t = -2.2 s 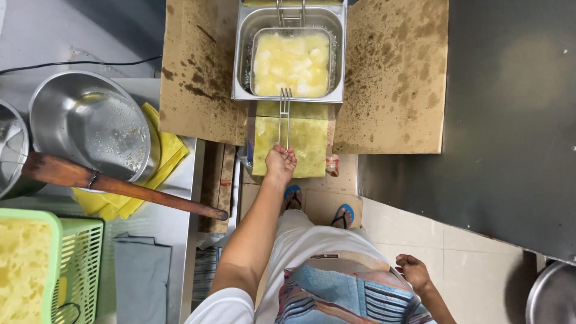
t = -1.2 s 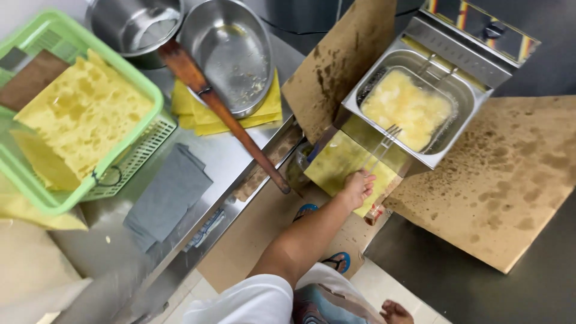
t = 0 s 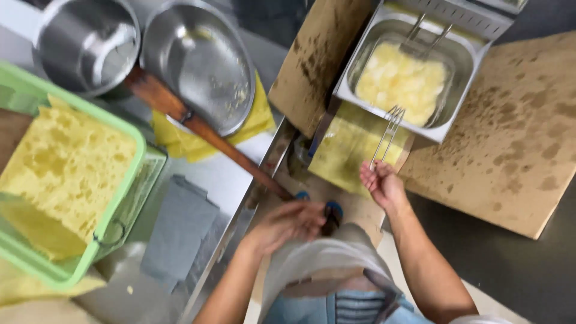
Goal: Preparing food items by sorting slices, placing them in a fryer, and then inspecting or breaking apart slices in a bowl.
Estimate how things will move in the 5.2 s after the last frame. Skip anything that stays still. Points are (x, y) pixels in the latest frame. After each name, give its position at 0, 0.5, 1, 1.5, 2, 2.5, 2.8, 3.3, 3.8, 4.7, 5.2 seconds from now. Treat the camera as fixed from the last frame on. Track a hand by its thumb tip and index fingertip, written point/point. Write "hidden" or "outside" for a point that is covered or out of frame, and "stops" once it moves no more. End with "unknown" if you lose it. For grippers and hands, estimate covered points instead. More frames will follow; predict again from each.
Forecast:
left hand: (310, 213)/(323, 207) (339, 224)/(344, 210) (332, 216)/(337, 201) (310, 214)/(319, 201) (305, 211)/(313, 198) (312, 216)/(319, 202) (316, 217)/(323, 202) (316, 215)/(324, 201) (317, 216)/(325, 202) (369, 160)/(369, 158) (367, 160)/(367, 154)
right hand: (379, 162)/(375, 159) (381, 154)/(377, 155) (376, 136)/(374, 141) (376, 140)/(374, 146) (377, 142)/(373, 148) (386, 131)/(380, 140) (388, 131)/(382, 139) (374, 137)/(372, 147) (380, 134)/(375, 144) (396, 239)/(393, 233) (399, 289)/(397, 286)

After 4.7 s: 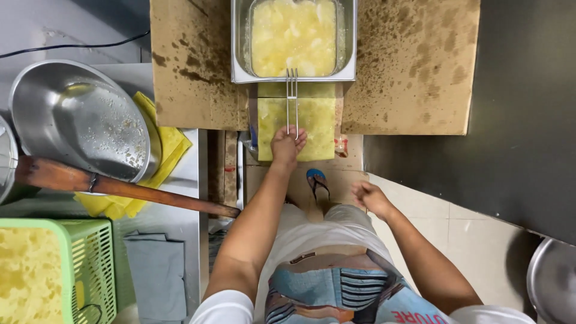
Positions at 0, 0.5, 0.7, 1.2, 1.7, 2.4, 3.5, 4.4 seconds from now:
wire fryer basket with slices: (293, 38) (289, 37) (294, 30) (289, 32) (289, 34) (283, 29) (289, 32) (288, 31)
left hand: (293, 130)/(293, 127) (290, 131)/(288, 124) (293, 127)/(292, 121) (286, 132)/(290, 125) (292, 131)/(291, 124) (281, 131)/(282, 123) (282, 131)/(278, 119) (285, 133)/(280, 125)
right hand: (353, 189)/(350, 184) (383, 227)/(381, 225) (377, 238)/(376, 234) (385, 270)/(381, 270) (401, 267)/(398, 263) outside (449, 247)/(456, 233) (395, 272)/(399, 267)

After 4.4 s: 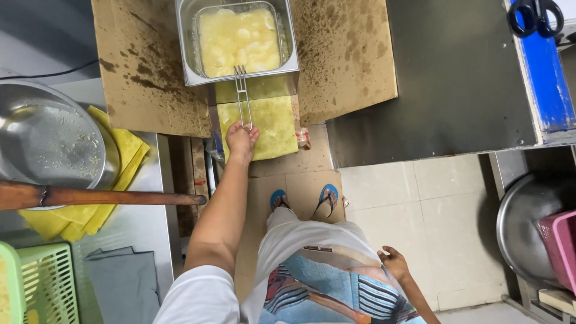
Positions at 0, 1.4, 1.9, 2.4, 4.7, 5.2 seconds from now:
left hand: (247, 127)/(242, 122) (236, 241)/(240, 236) (238, 261)/(239, 261) outside (361, 309)/(357, 308) (432, 230)/(424, 230)
right hand: (378, 250)/(381, 247) (365, 247)/(368, 244) (365, 223)/(366, 220) (391, 249)/(389, 247) outside outside

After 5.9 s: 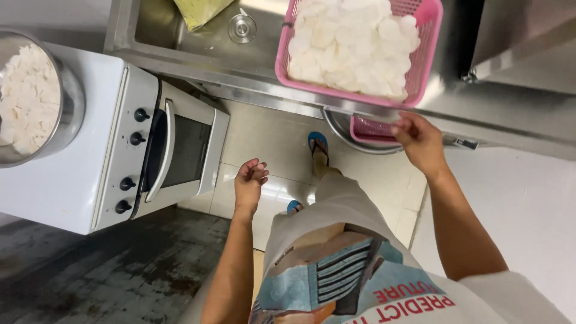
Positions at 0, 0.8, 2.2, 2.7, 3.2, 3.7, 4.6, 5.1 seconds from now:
steel bowl of white slices: (23, 99) (23, 99) (23, 99) (23, 99) (23, 99) (1, 100) (9, 143) (31, 139)
left hand: (261, 167)/(258, 162) (291, 46)/(287, 40) (323, 50)/(318, 39) (313, 46)/(311, 42) (280, 36)/(276, 21) (72, 114)/(51, 114) (36, 208)/(33, 194) (86, 187)/(79, 174)
right hand: (390, 130)/(393, 123) (339, 38)/(358, 15) (348, 36)/(349, 29) (348, 39)/(346, 31) (324, 46)/(324, 30) (265, 45)/(263, 38) (61, 175)/(48, 176) (32, 141)/(27, 140)

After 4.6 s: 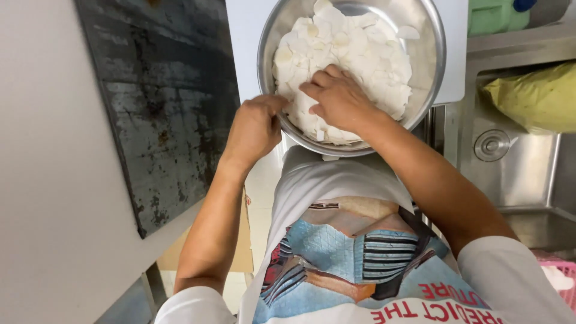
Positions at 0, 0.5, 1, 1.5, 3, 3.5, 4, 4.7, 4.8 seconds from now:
small bunch of white slice pieces: hidden hidden hidden hidden hidden (342, 43) (322, 37) (317, 72) (311, 61)
left hand: (278, 117)/(293, 108) (303, 122)/(312, 102) (322, 96)/(323, 70) (315, 72)/(312, 45) (331, 61)/(337, 38) (347, 48)/(344, 44) (315, 48)/(328, 29) (317, 80)/(320, 68) (320, 70)/(319, 66)
right hand: (314, 107)/(307, 88) (355, 80)/(350, 62) (345, 77)/(338, 64) (371, 69)/(371, 61) (449, 47)/(449, 51) unknown

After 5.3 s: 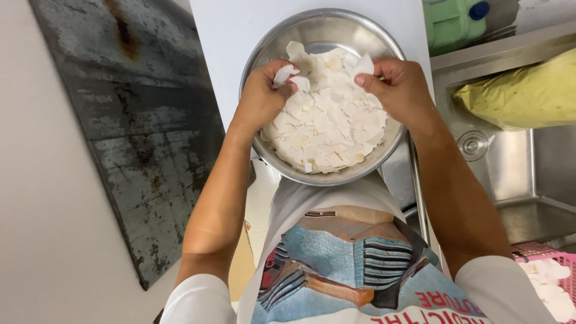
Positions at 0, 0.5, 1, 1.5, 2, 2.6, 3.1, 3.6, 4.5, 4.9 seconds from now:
left hand: (292, 86)/(299, 75) (294, 91)/(307, 73) (337, 78)/(348, 73) (276, 81)/(279, 75) (273, 91)/(267, 98) (294, 114)/(295, 89) (304, 106)/(304, 86) (326, 91)/(332, 73) (294, 77)/(296, 73) (295, 97)/(298, 86)
right hand: (357, 78)/(374, 89) (365, 68)/(365, 61) (363, 89)/(363, 88) (332, 109)/(334, 83) (361, 85)/(356, 82) (354, 89)/(357, 70) (364, 92)/(368, 81) (371, 102)/(367, 98) (360, 106)/(362, 98) (371, 100)/(370, 94)

